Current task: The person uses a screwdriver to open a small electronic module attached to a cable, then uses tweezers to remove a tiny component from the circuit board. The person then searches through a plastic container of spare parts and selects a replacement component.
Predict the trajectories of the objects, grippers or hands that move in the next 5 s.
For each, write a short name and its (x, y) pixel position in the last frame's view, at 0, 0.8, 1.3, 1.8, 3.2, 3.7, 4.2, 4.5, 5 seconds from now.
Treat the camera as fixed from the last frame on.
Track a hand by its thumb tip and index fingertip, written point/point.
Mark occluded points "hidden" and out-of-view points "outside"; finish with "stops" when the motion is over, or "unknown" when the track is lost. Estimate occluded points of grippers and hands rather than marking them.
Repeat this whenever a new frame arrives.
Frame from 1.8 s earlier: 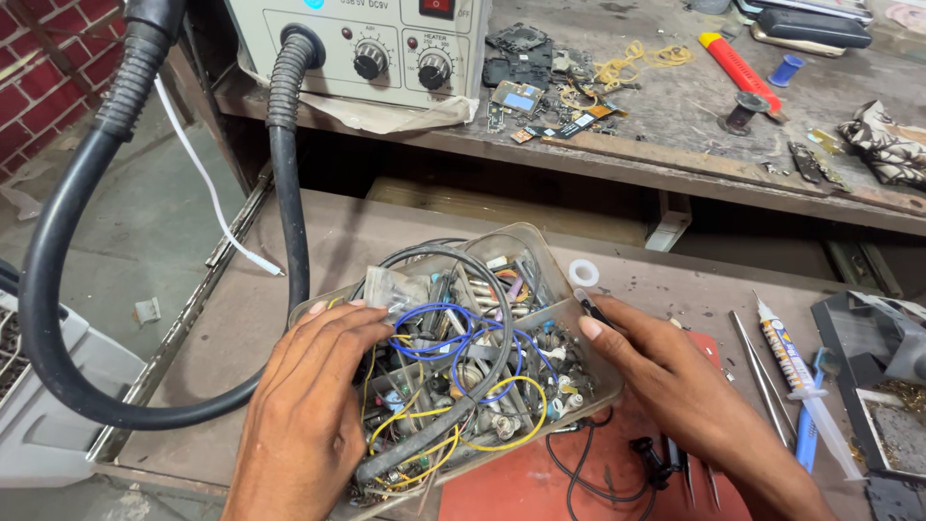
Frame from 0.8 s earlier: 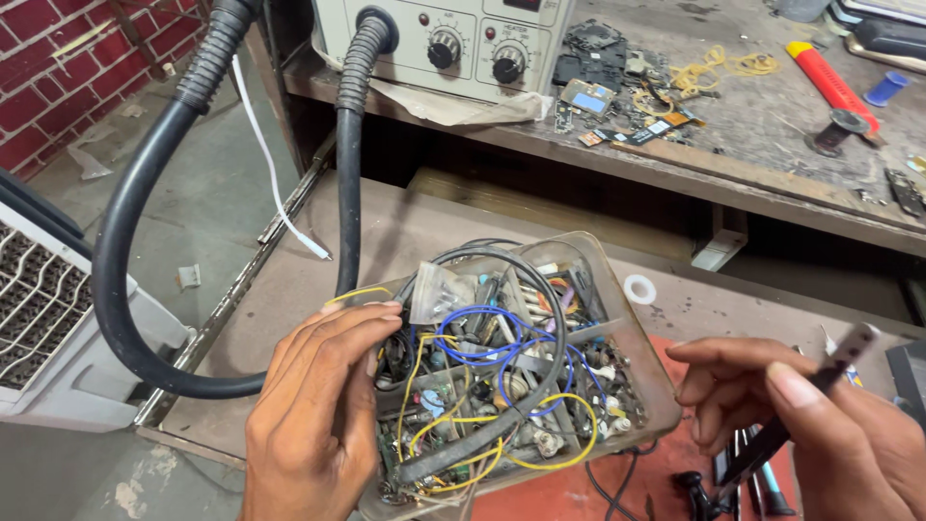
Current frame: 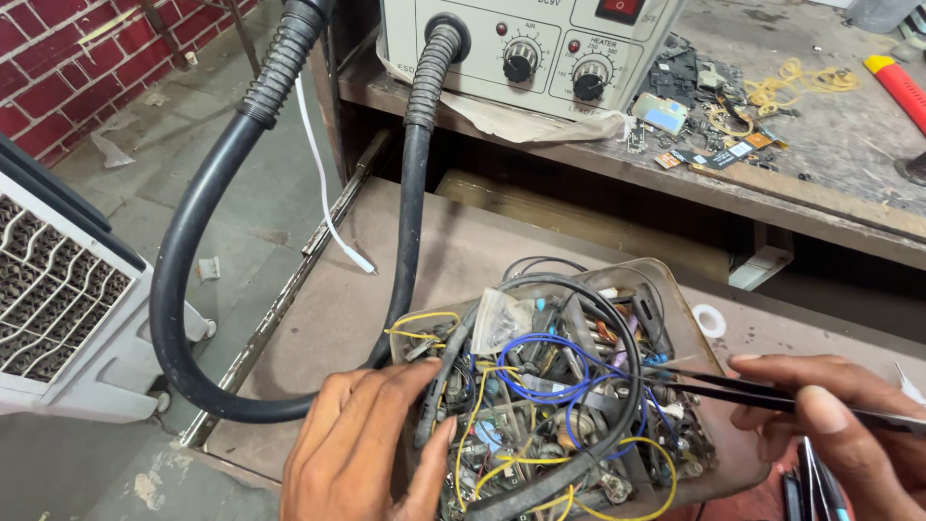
black tweezers: (781, 398) (763, 383) (785, 409) (781, 420) (778, 422) (772, 442) (781, 451) (804, 465) (789, 473)
gray curved earphone neckband: (622, 326) (631, 302) (674, 337) (682, 352) stops
dusty gray oblong module casing: hidden hidden hidden hidden (435, 363) (497, 351) (498, 350) (486, 347) (478, 336)
left hand: (440, 427)/(426, 364) (406, 393)/(381, 355) (511, 452)/(493, 436) (457, 413)/(438, 379) (380, 385)/(393, 379) (451, 402)/(462, 376) (454, 388)/(449, 365) (435, 378)/(433, 348) (438, 378)/(433, 335)
right hand: (814, 392)/(755, 370) (849, 398)/(786, 372) (822, 415)/(780, 391) (839, 422)/(789, 405) (831, 431)/(775, 413) (837, 438)/(777, 428) (835, 441)/(775, 430) (860, 440)/(820, 447) (855, 446)/(815, 454)

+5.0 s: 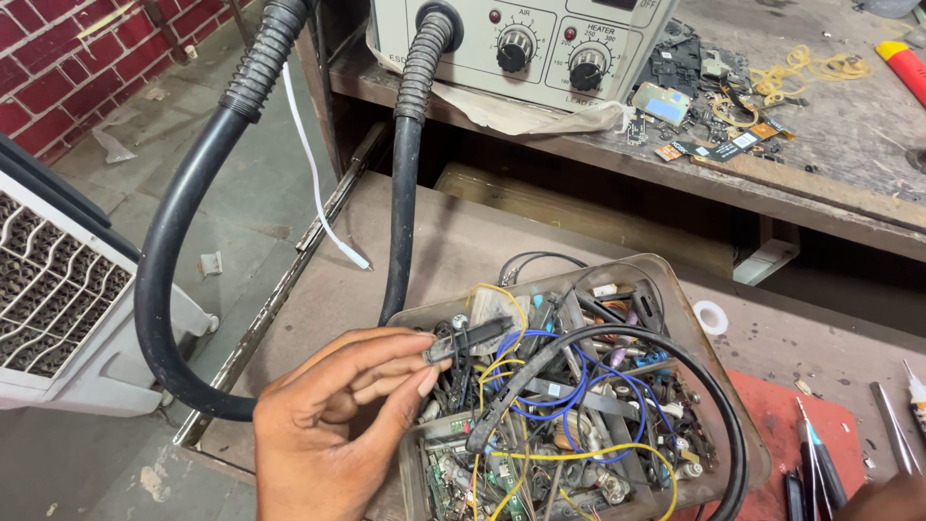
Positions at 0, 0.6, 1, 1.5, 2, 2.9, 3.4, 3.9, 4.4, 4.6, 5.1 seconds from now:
black tweezers: (790, 477) (767, 490) (748, 501) (786, 478) (839, 465) (887, 455) (895, 472) outside outside outside outside
gray curved earphone neckband: (692, 359) (682, 340) (673, 329) (666, 335) (677, 344) (693, 344) stops
dusty gray oblong module casing: (467, 339) (474, 344) (479, 350) (482, 375) (530, 383) (460, 334) (575, 408) (871, 508) outside outside outside
left hand: (426, 383)/(420, 338) (433, 382)/(424, 335) (435, 386)/(432, 349) (440, 394)/(438, 344) (477, 411)/(478, 353) (396, 364)/(394, 313) (504, 439)/(500, 383) (768, 519)/(790, 473) outside/(909, 495) outside/(903, 490) outside/(916, 486)
right hand: (859, 449)/(818, 457) (748, 514)/outside (709, 501)/outside (818, 448)/(745, 479) (791, 466)/(738, 434) (840, 432)/(808, 430) (806, 446)/(779, 410) outside outside outside outside

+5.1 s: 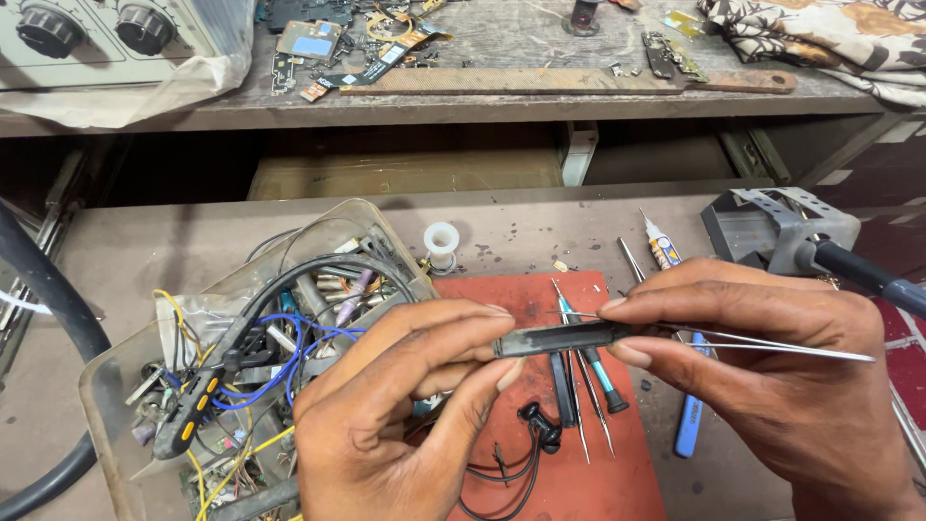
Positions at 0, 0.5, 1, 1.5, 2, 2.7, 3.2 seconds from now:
black tweezers: (738, 342) (724, 352) (673, 307) (529, 298) (504, 294) (682, 284) (691, 283)
dusty gray oblong module casing: (557, 339) (557, 351) (517, 322) (494, 317) (512, 319) (501, 314) (505, 316)
black oblong module casing: hidden hidden hidden (492, 342) (518, 335) (555, 325) (550, 346)
left hand: (502, 363)/(498, 320) (504, 372)/(498, 339) (471, 354)/(458, 319) (447, 364)/(429, 316) (464, 358)/(447, 311) (456, 355)/(437, 307) (459, 361)/(446, 314)
right hand: (630, 356)/(623, 303) (627, 363)/(613, 311) (599, 326)/(589, 309) (506, 340)/(536, 334) (500, 335)/(516, 330) (610, 316)/(623, 314) (623, 329)/(625, 314)

